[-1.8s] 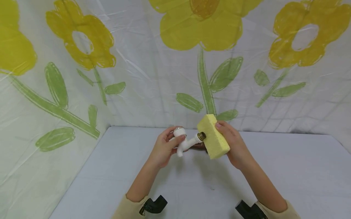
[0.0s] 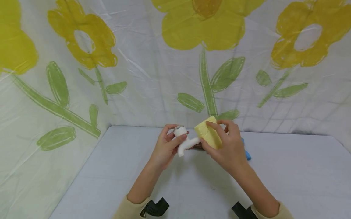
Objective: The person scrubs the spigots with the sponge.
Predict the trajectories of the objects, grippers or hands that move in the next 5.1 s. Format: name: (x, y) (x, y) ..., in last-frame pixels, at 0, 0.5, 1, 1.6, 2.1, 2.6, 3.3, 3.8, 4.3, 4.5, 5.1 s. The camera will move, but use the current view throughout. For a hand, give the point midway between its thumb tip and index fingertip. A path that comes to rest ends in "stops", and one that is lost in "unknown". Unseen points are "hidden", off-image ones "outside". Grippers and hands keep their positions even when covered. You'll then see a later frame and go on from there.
white spigot: (186, 142) (185, 141) (184, 141) (183, 135) (182, 134) (186, 138) (181, 132) (180, 132) (184, 137) (185, 138) (183, 133)
yellow sponge: (209, 134) (202, 138) (200, 140) (198, 142) (197, 142) (201, 140) (197, 146) (198, 143) (202, 141) (202, 140) (197, 143)
right hand: (201, 134) (196, 138) (194, 142) (191, 144) (190, 144) (195, 141) (190, 147) (192, 146) (196, 139) (197, 138) (193, 140)

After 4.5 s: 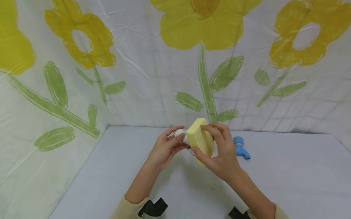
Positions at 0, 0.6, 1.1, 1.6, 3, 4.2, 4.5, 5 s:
white spigot: (184, 137) (182, 133) (182, 132) (182, 132) (182, 131) (175, 129) stops
yellow sponge: (201, 140) (196, 143) (196, 144) (197, 144) (197, 143) (197, 154) (197, 153) (200, 149)
left hand: (182, 131) (177, 128) (176, 127) (176, 128) (174, 127) (162, 122) stops
right hand: (196, 138) (192, 140) (190, 143) (190, 144) (191, 145) (191, 152) (191, 151) (194, 148)

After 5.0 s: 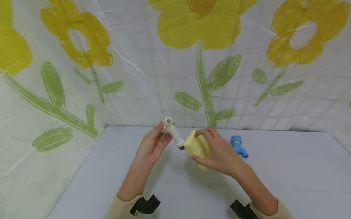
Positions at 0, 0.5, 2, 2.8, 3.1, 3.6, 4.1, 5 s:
white spigot: (172, 131) (177, 139) (177, 138) (174, 135) (174, 134) (175, 135) (179, 141) (180, 138)
yellow sponge: (198, 148) (198, 145) (203, 137) (203, 134) (201, 138) (202, 137) (204, 140) (205, 140)
left hand: (162, 123) (171, 128) (177, 129) (173, 126) (173, 127) (180, 135) (181, 142) (179, 140)
right hand: (192, 147) (192, 142) (197, 135) (194, 135) (193, 142) (194, 141) (197, 141) (197, 143)

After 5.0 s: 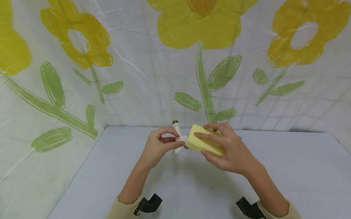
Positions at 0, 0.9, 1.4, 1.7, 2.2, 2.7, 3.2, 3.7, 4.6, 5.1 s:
white spigot: (180, 139) (184, 134) (184, 134) (184, 133) (183, 134) (183, 139) (183, 138) (180, 131) (184, 134) (187, 136)
yellow sponge: (206, 141) (207, 140) (208, 140) (209, 140) (210, 141) (211, 140) (212, 143) (211, 143) (206, 136) (212, 131)
left hand: (179, 141) (178, 134) (180, 134) (179, 133) (179, 131) (180, 138) (181, 139) (178, 133) (183, 137) (185, 139)
right hand: (197, 144) (199, 139) (202, 135) (206, 132) (207, 132) (209, 132) (208, 133) (209, 127) (208, 127) (215, 124)

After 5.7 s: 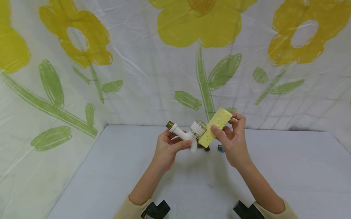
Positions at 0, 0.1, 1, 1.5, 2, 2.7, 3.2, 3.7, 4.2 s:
yellow sponge: (215, 128) (216, 128) (209, 132) (211, 133) (205, 133) (210, 134) (210, 134) (214, 130) (224, 129)
left hand: (186, 138) (185, 138) (182, 136) (184, 139) (183, 136) (183, 138) (183, 137) (183, 137) (174, 127)
right hand: (219, 122) (220, 121) (204, 131) (209, 126) (199, 135) (208, 127) (203, 131) (209, 127) (219, 126)

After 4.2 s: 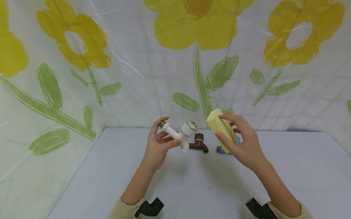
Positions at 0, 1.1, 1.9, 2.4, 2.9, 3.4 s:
white spigot: (181, 135) (168, 137) (165, 141) stops
yellow sponge: (222, 130) (251, 136) (268, 143) (272, 146) (271, 150) (270, 151)
left hand: (172, 129) (155, 132) (153, 138) (153, 140) stops
right hand: (217, 127) (245, 133) (262, 138) (266, 140) (265, 144) (264, 144)

